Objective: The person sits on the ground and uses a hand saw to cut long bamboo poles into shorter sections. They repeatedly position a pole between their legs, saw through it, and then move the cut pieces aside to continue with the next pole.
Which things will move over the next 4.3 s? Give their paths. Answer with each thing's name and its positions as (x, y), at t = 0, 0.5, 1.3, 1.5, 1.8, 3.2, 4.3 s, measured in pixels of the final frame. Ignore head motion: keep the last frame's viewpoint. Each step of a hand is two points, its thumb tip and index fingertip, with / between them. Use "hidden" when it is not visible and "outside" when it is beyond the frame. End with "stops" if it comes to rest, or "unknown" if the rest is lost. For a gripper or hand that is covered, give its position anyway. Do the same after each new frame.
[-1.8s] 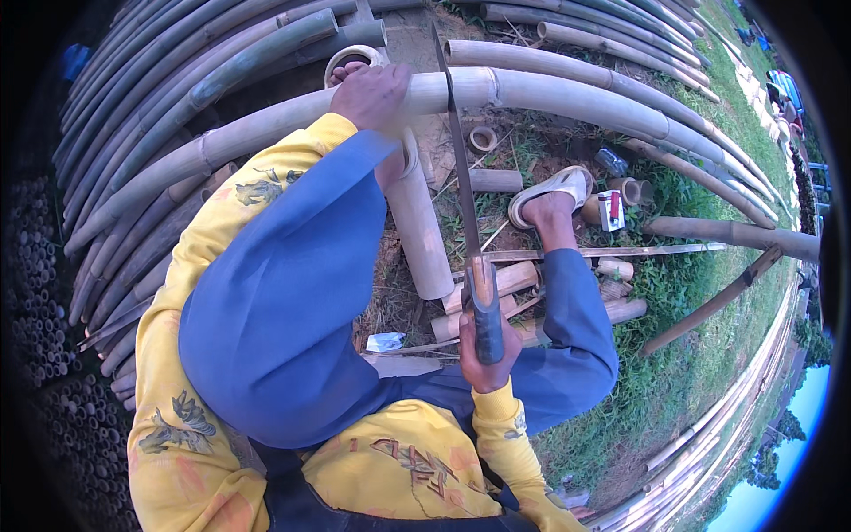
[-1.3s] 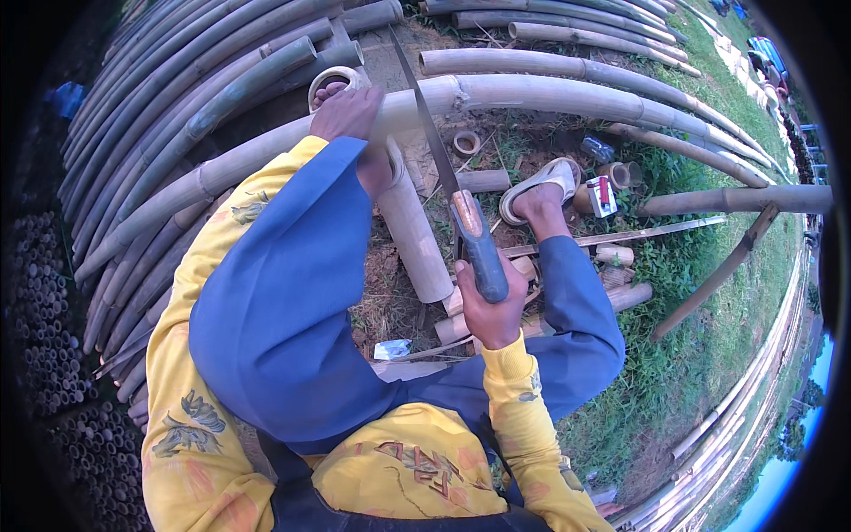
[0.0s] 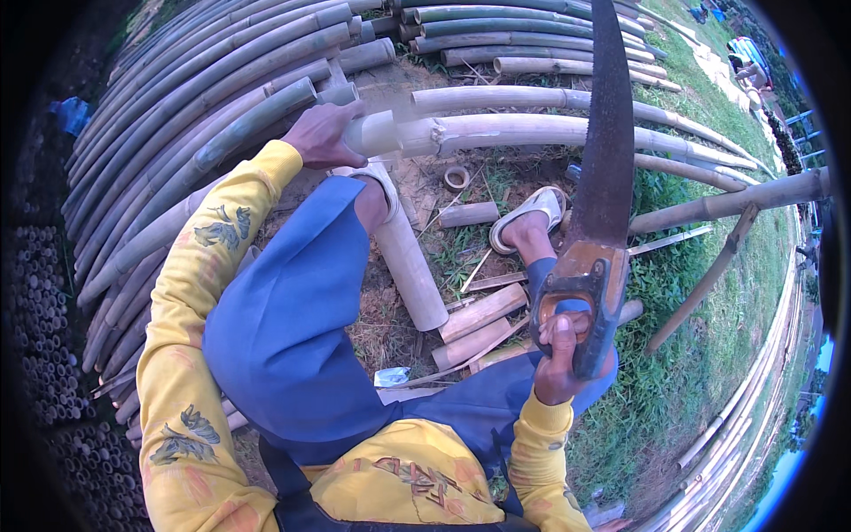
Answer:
hand saw: (601, 213) (525, 296) (500, 321) (570, 351) (591, 430) hidden hidden
pale bamboo section: (183, 217) (210, 186) (190, 185) (211, 89) (232, 16) (225, 201) (234, 33)
left hand: (358, 155)/(358, 111) (361, 137)/(358, 98) (336, 128)/(320, 93) (350, 75)/(334, 28) (318, 23)/outside (124, 225)/(113, 236) (211, 117)/(200, 107)
right hand: (558, 315)/(565, 306) (538, 427)/(555, 418) (521, 435)/(532, 428) (559, 463)/(571, 460) (563, 462)/(572, 464) (466, 143)/(434, 85) outside

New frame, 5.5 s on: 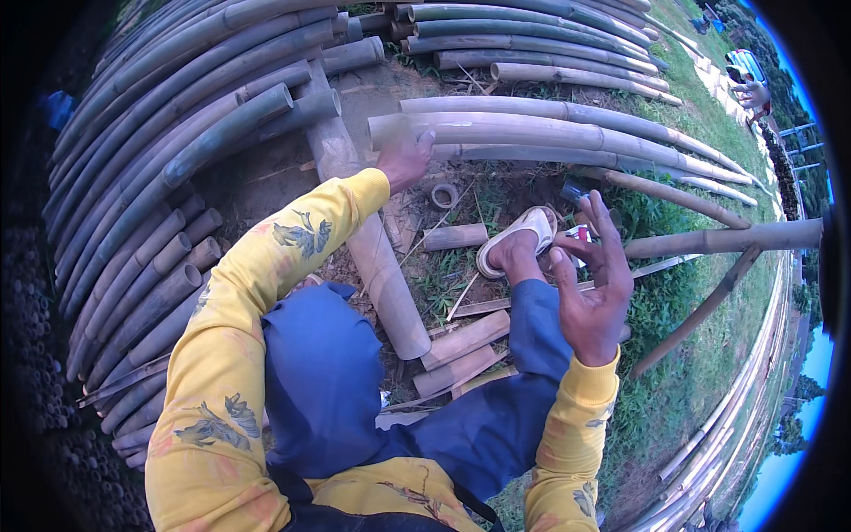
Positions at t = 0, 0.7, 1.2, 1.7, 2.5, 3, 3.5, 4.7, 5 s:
long pale bamboo pole: (558, 132) (558, 132) (558, 132) (579, 137) (586, 126) (430, 165) (423, 180) (282, 224) (282, 234)
thin bamboo stick: hidden (777, 165) (629, 434) hidden hidden hidden hidden hidden hidden
left hand: (429, 124)/(419, 145) (788, 197)/(766, 248) (396, 94)/(397, 87) (467, 143)/(464, 97) (406, 119)/(410, 81) (119, 274)/(110, 240) (127, 273)/(131, 246) (203, 259)/(199, 230) (145, 293)/(144, 275)
right hand: (558, 251)/(594, 193) (653, 277)/(663, 258) (648, 421)/(645, 416) (554, 401)/(557, 406) (541, 428)/(544, 420) (581, 385)/(582, 372) (601, 363)/(609, 346) (587, 344)/(618, 319) (526, 328)/(537, 288)

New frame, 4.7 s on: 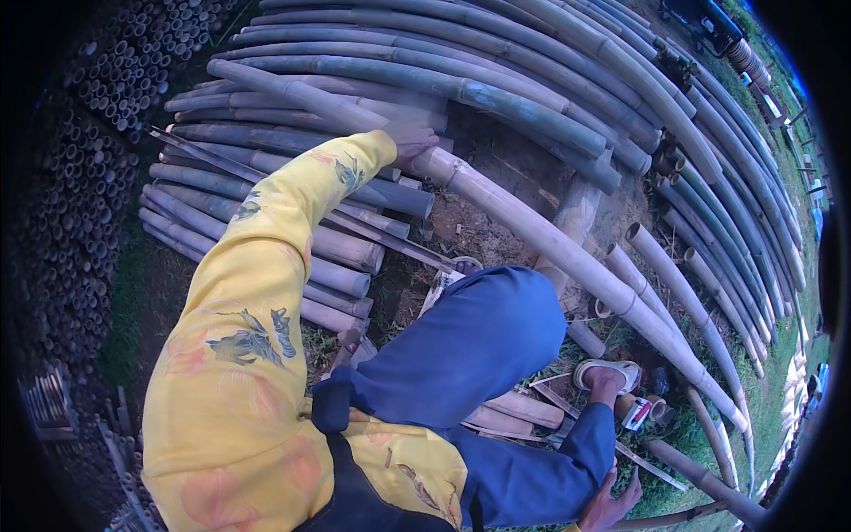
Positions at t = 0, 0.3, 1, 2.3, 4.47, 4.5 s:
long pale bamboo pole: (519, 219) (511, 226) (451, 199) (451, 199) (599, 284) (598, 282)
long split bamboo strip: (330, 215) (330, 215) (283, 206) (308, 175) (456, 195) (467, 198)
left hand: (409, 167)/(427, 144) (320, 134)/(333, 121) (324, 211)/(299, 218) (386, 196)/(390, 199) (494, 237)/(511, 204) (492, 233)/(505, 200)
right hand: (613, 468)/(638, 467) (601, 428)/(626, 409) (500, 298)/(503, 272) (544, 312)/(547, 284) (621, 464)/(645, 454) (611, 480)/(633, 475)

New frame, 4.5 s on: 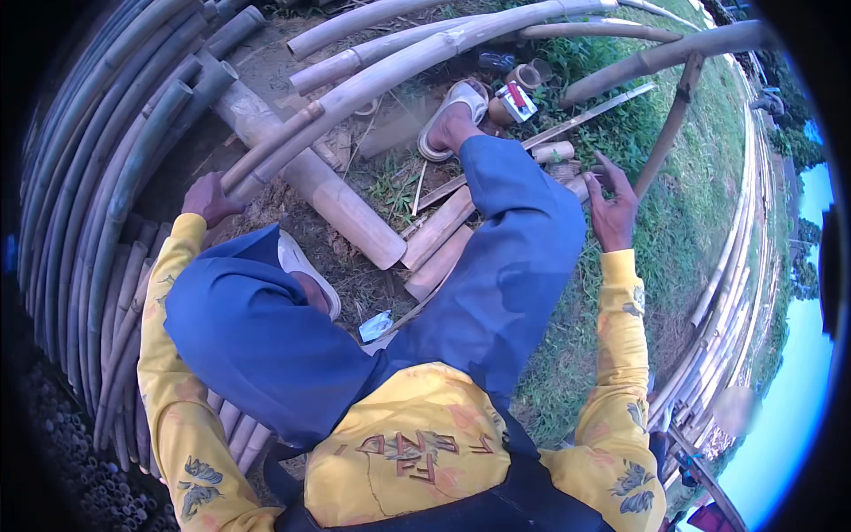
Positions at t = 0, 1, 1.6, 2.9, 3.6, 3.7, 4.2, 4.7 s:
hand saw: hidden (562, 286) (536, 166) (341, 154) (380, 195) (346, 142) (323, 129) (323, 127)
long pale bamboo pole: (339, 104) (357, 95) (321, 118) (339, 111) (338, 110) (345, 105) (338, 111) (243, 192)
long split bamboo strip: (144, 282) (154, 274) (152, 284) (163, 269) (162, 268) (163, 264) (163, 271) (195, 344)
left hand: (242, 209)/(224, 182) (247, 204)/(232, 178) (233, 219)/(215, 204) (236, 223)/(224, 201) (235, 222)/(221, 202) (238, 217)/(225, 196) (236, 220)/(220, 198) (273, 262)/(251, 250)
right hand: (578, 179)/(588, 151) (529, 330)/(541, 322) (540, 319)/(547, 312) (380, 227)/(382, 214) (428, 275)/(420, 248) (384, 208)/(383, 197) (357, 189)/(359, 178) (372, 187)/(385, 190)

